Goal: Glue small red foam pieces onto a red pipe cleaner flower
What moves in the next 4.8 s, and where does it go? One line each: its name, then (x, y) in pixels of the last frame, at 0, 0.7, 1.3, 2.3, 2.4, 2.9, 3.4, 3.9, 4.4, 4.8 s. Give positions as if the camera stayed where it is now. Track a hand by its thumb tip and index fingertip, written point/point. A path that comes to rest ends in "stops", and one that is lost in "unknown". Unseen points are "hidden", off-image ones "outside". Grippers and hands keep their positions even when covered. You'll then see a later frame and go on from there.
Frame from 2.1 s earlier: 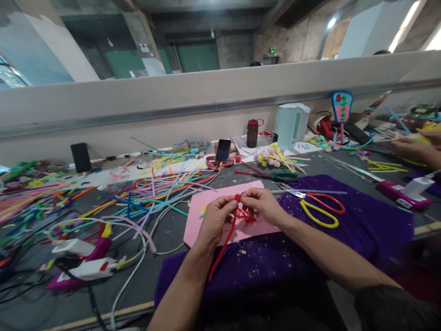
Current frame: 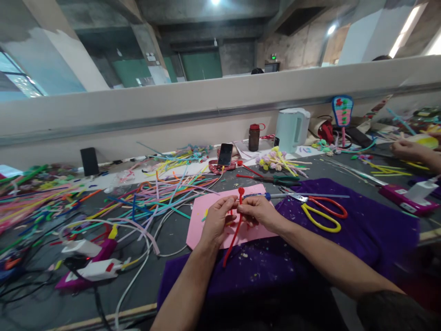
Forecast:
red pipe cleaner flower: (237, 228) (240, 232) (219, 231) (224, 232) (225, 232) (229, 228) (230, 227) (230, 222) (230, 225) (229, 225)
blue hot glue gun: (265, 196) (265, 196) (265, 196) (260, 196) (260, 193) (264, 179) (257, 179) (254, 186) stops
left hand: (234, 200)/(236, 198) (240, 204)/(242, 203) (229, 201)/(228, 202) (228, 200)/(230, 200) (228, 200)/(230, 200) (228, 199)/(231, 199) (226, 199)/(229, 198) stops
right hand: (239, 207)/(244, 215) (238, 212)/(245, 220) (253, 202)/(254, 206) (268, 203)/(274, 206) (269, 199)/(275, 203) (269, 186)/(270, 185) (265, 194)/(258, 187) (260, 199)/(255, 201) stops

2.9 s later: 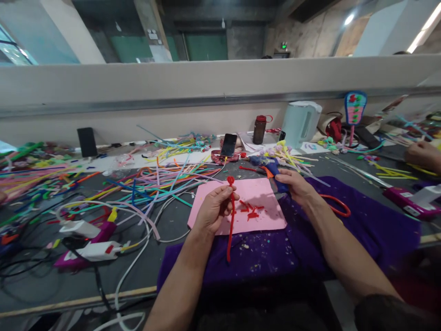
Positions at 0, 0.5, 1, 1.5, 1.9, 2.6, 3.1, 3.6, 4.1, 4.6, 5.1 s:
blue hot glue gun: (271, 171) (266, 170) (263, 177) (261, 177) (261, 177) (261, 177) (258, 179) (258, 178) (257, 180) (261, 180) (256, 187)
right hand: (275, 179)/(276, 179) (271, 186)/(264, 179) (266, 192)/(260, 193) (265, 192)/(263, 196) (265, 193)/(262, 195) (265, 192)/(263, 195) (262, 193)/(261, 198) (262, 194)/(261, 199) (262, 195)/(260, 200) (264, 181)/(265, 185) (263, 187)/(271, 191)

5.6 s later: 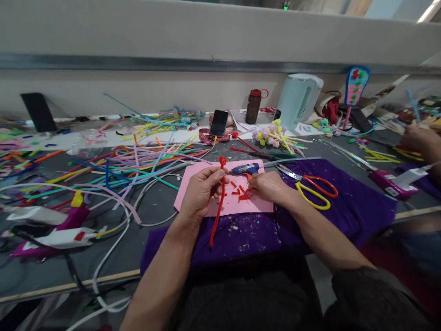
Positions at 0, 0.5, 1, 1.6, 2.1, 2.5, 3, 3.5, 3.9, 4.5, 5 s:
red pipe cleaner flower: (221, 201) (222, 208) (224, 210) (229, 209) (226, 210) (226, 213) (224, 217) (216, 218) (215, 216) (208, 216) (207, 219)
small red foam piece: hidden (244, 178) (232, 171) (231, 173) (232, 171) (232, 174) hidden hidden hidden hidden hidden
left hand: (225, 172)/(226, 173) (227, 174)/(230, 176) (228, 175)/(230, 183) (231, 176)/(232, 184) (228, 174)/(230, 185) (233, 178)/(232, 187) (234, 180)/(232, 187) (233, 182)/(231, 190) (235, 183)/(235, 191) (236, 191)/(238, 197) (239, 193)/(239, 199)
right hand: (253, 189)/(252, 189) (249, 181)/(243, 177) (236, 171)/(237, 173) (235, 173)/(235, 175) (246, 163)/(237, 170) (237, 176)/(236, 180) (238, 176)/(239, 182) (241, 181)/(239, 181) (248, 173)/(247, 177) (253, 176)/(253, 181) (250, 183)/(249, 186)

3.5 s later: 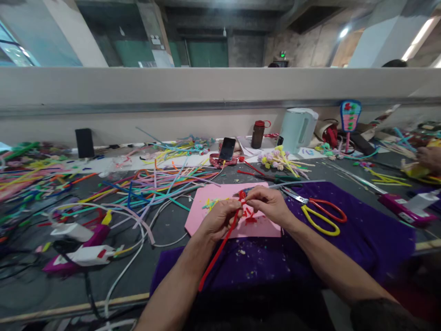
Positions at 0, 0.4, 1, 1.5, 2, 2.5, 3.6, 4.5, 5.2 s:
red pipe cleaner flower: (226, 238) (225, 237) (219, 237) (218, 239) (218, 240) (219, 239) (219, 236) (240, 231) (239, 236)
left hand: (242, 204)/(240, 211) (243, 204)/(244, 212) (245, 212)/(246, 218) (247, 215)/(247, 221) (248, 215)/(248, 222) (247, 213)/(247, 219) (245, 208)/(247, 219) (240, 197)/(248, 199) (238, 199)/(242, 204)
right hand: (249, 203)/(247, 203) (255, 196)/(254, 199) (260, 198)/(260, 203) (257, 205)/(257, 208) (257, 206)/(257, 211) (263, 197)/(255, 198) (251, 216)/(242, 200) (237, 211)/(242, 222) (257, 192)/(257, 201)

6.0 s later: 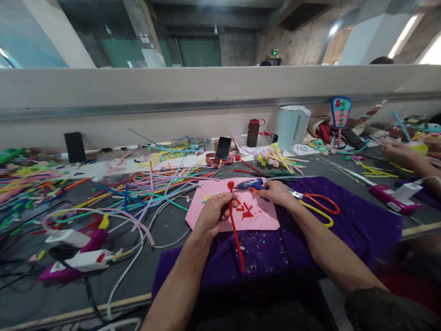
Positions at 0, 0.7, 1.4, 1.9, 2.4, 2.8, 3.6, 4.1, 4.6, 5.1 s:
red pipe cleaner flower: (234, 226) (233, 222) (230, 213) (229, 213) stops
blue hot glue gun: (254, 185) (263, 167) (259, 176) (255, 179) stops
left hand: (232, 195)/(237, 198) (227, 191)/(231, 194) (220, 190)/(224, 189) (221, 190)/(225, 191) (222, 191)/(226, 191) stops
right hand: (260, 192)/(264, 195) (265, 179)/(265, 177) (259, 192)/(254, 191) (256, 196)/(259, 205) (256, 196)/(260, 205) (256, 196)/(261, 206) (255, 196)/(259, 205) (254, 198)/(256, 202) stops

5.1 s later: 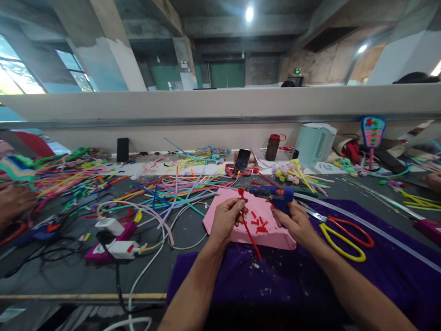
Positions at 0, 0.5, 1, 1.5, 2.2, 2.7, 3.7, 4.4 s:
red pipe cleaner flower: (246, 224) (246, 224) (245, 224) (244, 223) (247, 224) (247, 225) (253, 237) (255, 238)
blue hot glue gun: (276, 194) (276, 195) (275, 196) (277, 194) (268, 199) (264, 200) stops
left hand: (245, 202)/(247, 204) (244, 201)/(246, 203) (243, 200)/(246, 202) (241, 199)/(244, 199) (245, 200)/(248, 200) (247, 202)/(250, 203) (251, 205)/(255, 207) (259, 211)/(258, 217)
right hand: (276, 211)/(277, 216) (275, 212)/(275, 213) (274, 213)/(276, 215) (278, 209)/(278, 212) (271, 205)/(275, 205) (260, 219)/(259, 219) (266, 208)/(262, 203) (262, 211)/(261, 209)

